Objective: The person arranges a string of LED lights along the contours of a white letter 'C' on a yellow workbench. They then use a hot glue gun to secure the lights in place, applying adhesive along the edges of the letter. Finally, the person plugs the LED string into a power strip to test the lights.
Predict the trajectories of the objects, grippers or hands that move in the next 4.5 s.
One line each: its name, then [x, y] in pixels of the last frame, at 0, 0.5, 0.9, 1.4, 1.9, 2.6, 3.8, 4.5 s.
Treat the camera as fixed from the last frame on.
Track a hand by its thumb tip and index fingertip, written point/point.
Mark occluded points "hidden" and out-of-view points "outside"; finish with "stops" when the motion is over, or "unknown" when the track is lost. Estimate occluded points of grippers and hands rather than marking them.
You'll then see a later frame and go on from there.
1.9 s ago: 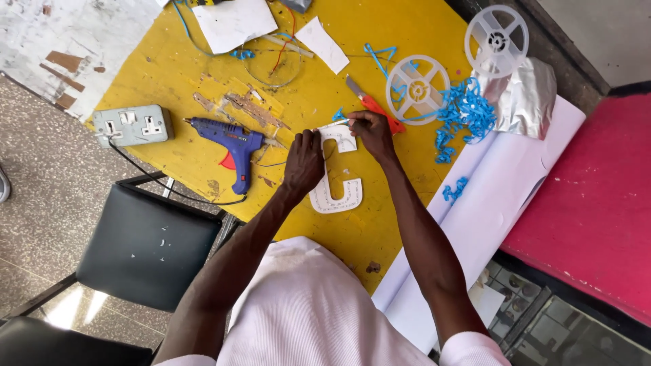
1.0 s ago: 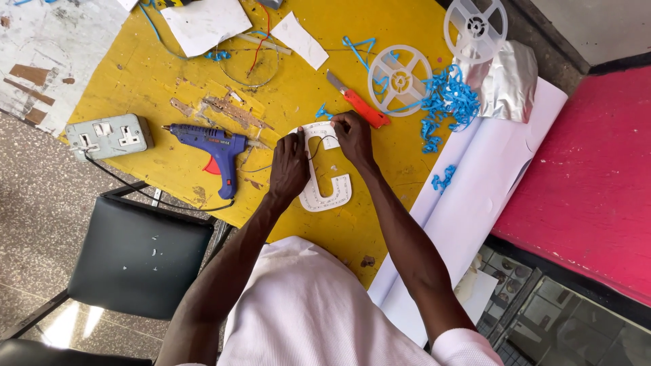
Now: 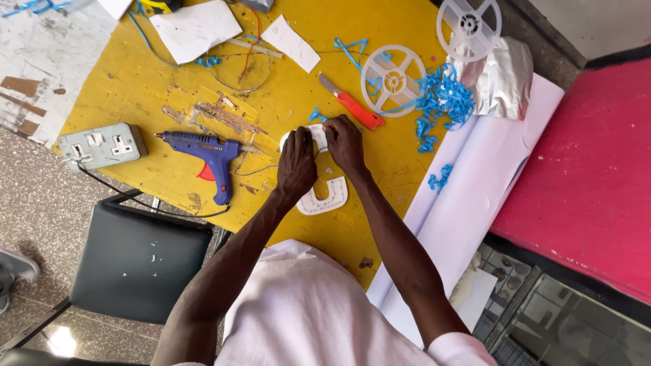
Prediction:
left hand: [309, 157]/[308, 132] [308, 160]/[312, 129] [310, 162]/[319, 130] [313, 157]/[325, 125] [311, 160]/[322, 131] [314, 160]/[323, 132] [309, 176]/[300, 143] [311, 175]/[302, 143]
right hand: [326, 125]/[324, 126] [330, 128]/[326, 122] [328, 132]/[326, 134] [325, 149]/[321, 138] [332, 162]/[327, 142] [333, 161]/[326, 139] [325, 152]/[319, 127] [307, 160]/[292, 139]

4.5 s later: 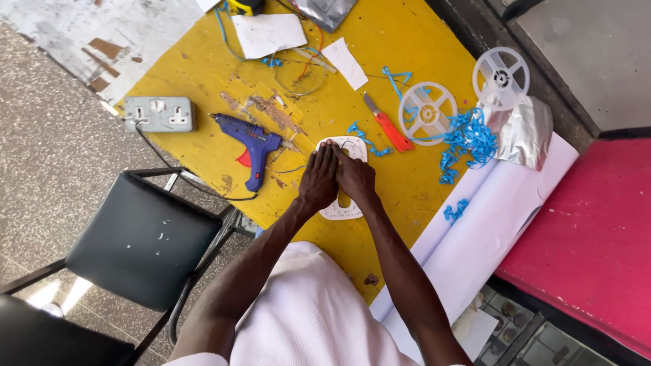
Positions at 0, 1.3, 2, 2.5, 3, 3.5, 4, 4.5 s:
blue hot glue gun: [253, 140] [276, 142] [276, 139] [348, 175] [393, 214] [372, 205] [362, 198] [360, 196]
grey double-socket power strip: [160, 114] [160, 114] [170, 123] [269, 209] [329, 241] stops
left hand: [338, 181]/[337, 150] [239, 194]/[235, 181] [169, 151]/[145, 105] [256, 228]/[256, 193] [304, 252]/[318, 220] [307, 253]/[319, 216] [301, 217]/[302, 188] [317, 203]/[317, 166]
right hand: [341, 164]/[330, 142] [245, 161]/[250, 153] [246, 163]/[247, 147] [326, 200]/[327, 183] [377, 243]/[379, 229] [367, 216]/[360, 224] [351, 207]/[343, 225] [348, 208]/[344, 229]

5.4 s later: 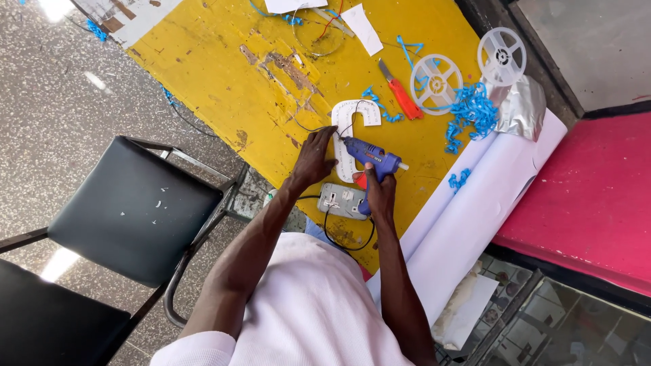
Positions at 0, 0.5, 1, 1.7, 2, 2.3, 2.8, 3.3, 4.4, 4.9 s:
right hand: [369, 165]/[362, 177] [369, 166]/[365, 177] [370, 166]/[364, 179] [372, 166]/[366, 181] [373, 163]/[367, 177] [372, 162]/[366, 177] [368, 163]/[361, 184] [357, 171]/[365, 181] [371, 173]/[366, 182] [371, 173]/[368, 178]

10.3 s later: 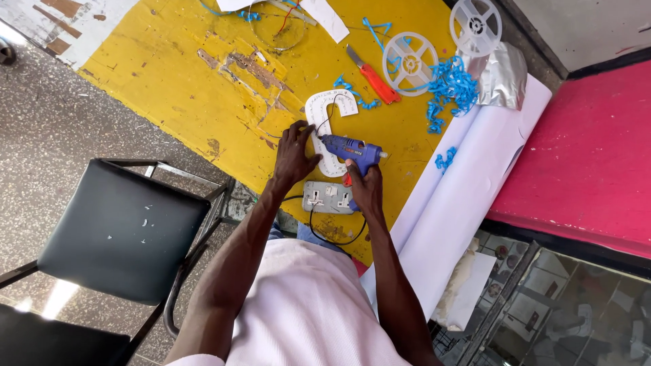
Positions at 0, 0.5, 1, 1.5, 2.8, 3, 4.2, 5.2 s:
blue hot glue gun: [355, 153] [362, 157] [375, 166] [369, 185] [356, 172] [364, 167] [354, 159] [370, 167]
left hand: [319, 157]/[312, 126] [320, 157]/[313, 125] [309, 158]/[308, 138] [316, 169]/[308, 148] [315, 157]/[298, 127] [306, 148]/[297, 131] [286, 150]/[281, 150] [308, 153]/[304, 150]
right hand: [349, 158]/[347, 175] [355, 166]/[356, 177] [371, 171]/[365, 181] [362, 192]/[360, 210] [352, 182]/[367, 175] [360, 177]/[370, 181] [347, 167]/[349, 178] [366, 174]/[366, 180]

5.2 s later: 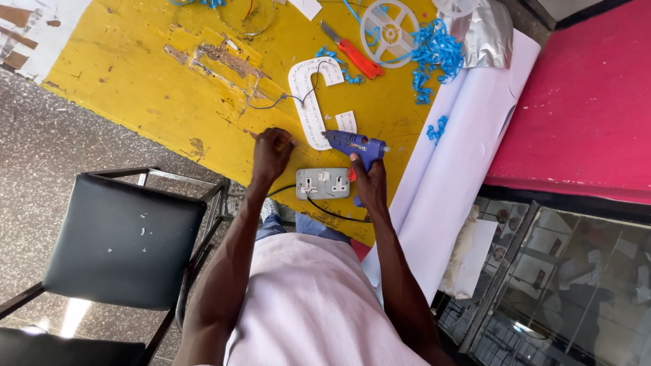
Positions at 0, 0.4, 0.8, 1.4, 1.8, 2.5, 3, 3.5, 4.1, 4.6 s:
blue hot glue gun: [359, 147] [360, 147] [357, 151] [376, 153] [371, 145] [378, 143] [376, 146] [381, 144] [378, 147] [368, 154]
left hand: [295, 141]/[291, 138] [312, 145]/[304, 142] [310, 146]/[302, 142] [280, 141]/[279, 140] [281, 143]/[279, 144] [289, 143]/[281, 142] [288, 145]/[282, 144] [287, 144]/[282, 143] [297, 149]/[284, 144] [298, 147]/[286, 145]
right hand: [355, 155]/[357, 162] [352, 155]/[356, 164] [349, 158]/[355, 169] [372, 160]/[365, 168] [364, 151]/[364, 159] [373, 149]/[375, 150] [370, 154]/[373, 156] [378, 151]/[376, 154] [376, 153]/[373, 157] [360, 162]/[364, 166]

